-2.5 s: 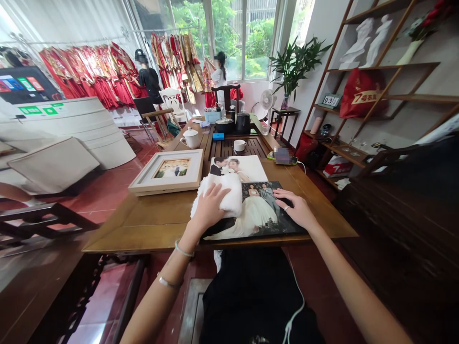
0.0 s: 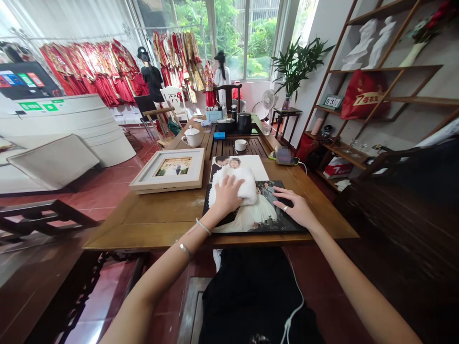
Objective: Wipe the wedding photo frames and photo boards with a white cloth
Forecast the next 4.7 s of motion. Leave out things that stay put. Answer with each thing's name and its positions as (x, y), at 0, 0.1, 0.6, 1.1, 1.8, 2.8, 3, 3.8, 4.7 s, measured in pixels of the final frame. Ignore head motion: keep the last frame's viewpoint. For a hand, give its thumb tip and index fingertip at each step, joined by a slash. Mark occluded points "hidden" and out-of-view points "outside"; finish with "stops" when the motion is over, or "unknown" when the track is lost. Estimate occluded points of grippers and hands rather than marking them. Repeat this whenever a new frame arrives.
folded white cloth: (234, 188) (235, 185) (238, 221) (239, 193) (256, 219) (257, 208) (270, 225) (264, 183) (227, 215)
left hand: (238, 197)/(243, 181) (239, 194)/(244, 179) (240, 244)/(253, 214) (247, 206)/(250, 187) (264, 247)/(268, 214) (273, 228)/(264, 200) (288, 248)/(279, 213) (259, 189)/(272, 180) (224, 233)/(240, 208)

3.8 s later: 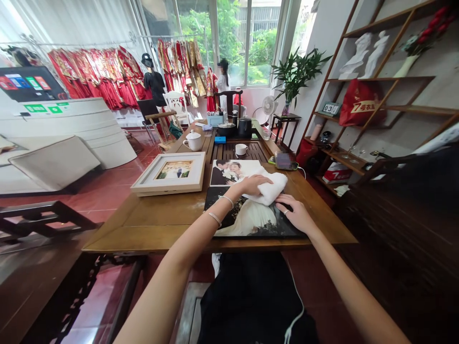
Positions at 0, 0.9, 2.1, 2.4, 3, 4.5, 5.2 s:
folded white cloth: (264, 187) (227, 219) (222, 217) (224, 236) (226, 185) (251, 205) (216, 211)
left hand: (258, 193)/(272, 185) (224, 237)/(240, 212) (223, 239)/(233, 210) (222, 268)/(237, 229) (230, 195)/(234, 181) (258, 223)/(262, 198) (218, 228)/(228, 204)

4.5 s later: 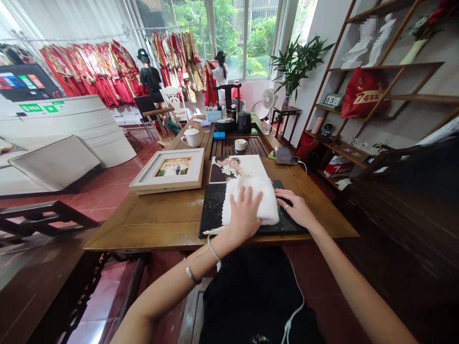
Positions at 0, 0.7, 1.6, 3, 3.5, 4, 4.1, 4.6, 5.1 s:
folded white cloth: (251, 201) (216, 208) (231, 197) (255, 182) (261, 184) (267, 230) (263, 229) (254, 185) (252, 216)
left hand: (259, 219)/(262, 193) (218, 225)/(228, 200) (240, 211)/(240, 190) (257, 191)/(267, 178) (255, 190)/(270, 183) (274, 249)/(284, 223) (273, 252)/(280, 223) (262, 198)/(263, 180) (263, 239)/(265, 209)

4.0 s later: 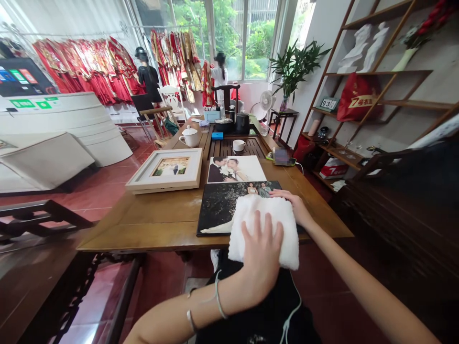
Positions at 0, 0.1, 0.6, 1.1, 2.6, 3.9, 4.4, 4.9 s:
folded white cloth: (264, 230) (261, 229) (251, 186) (250, 216) (225, 224) (216, 237) (221, 200) (223, 195)
left hand: (271, 249)/(281, 224) (270, 252)/(277, 223) (260, 198)/(260, 181) (260, 239)/(262, 209) (225, 248)/(237, 217) (210, 265)/(228, 228) (225, 214)/(232, 194) (228, 209)/(232, 190)

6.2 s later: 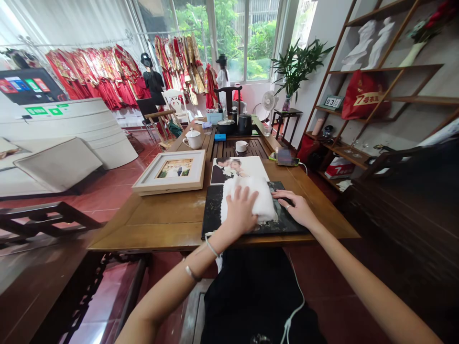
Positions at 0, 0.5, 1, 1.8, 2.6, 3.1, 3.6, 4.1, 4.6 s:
folded white cloth: (248, 200) (259, 217) (258, 208) (252, 197) (262, 185) (242, 222) (222, 195) (219, 191) (221, 230)
left hand: (255, 215)/(257, 193) (272, 237)/(268, 208) (275, 225)/(266, 200) (246, 202)/(262, 197) (258, 193)/(268, 185) (235, 245)/(256, 226) (223, 206)/(234, 191) (222, 202)/(231, 187) (218, 255)/(235, 225)

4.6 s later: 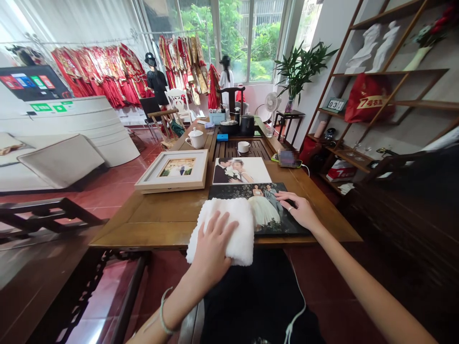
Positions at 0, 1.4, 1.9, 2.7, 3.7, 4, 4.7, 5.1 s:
folded white cloth: (222, 229) (229, 227) (237, 201) (244, 219) (252, 189) (255, 204) (256, 207) (265, 185)
left hand: (220, 255)/(236, 225) (229, 253)/(243, 223) (243, 215)/(247, 195) (250, 242)/(256, 213) (259, 198)/(261, 184) (265, 220)/(264, 202) (264, 220)/(269, 202) (260, 191)/(272, 185)

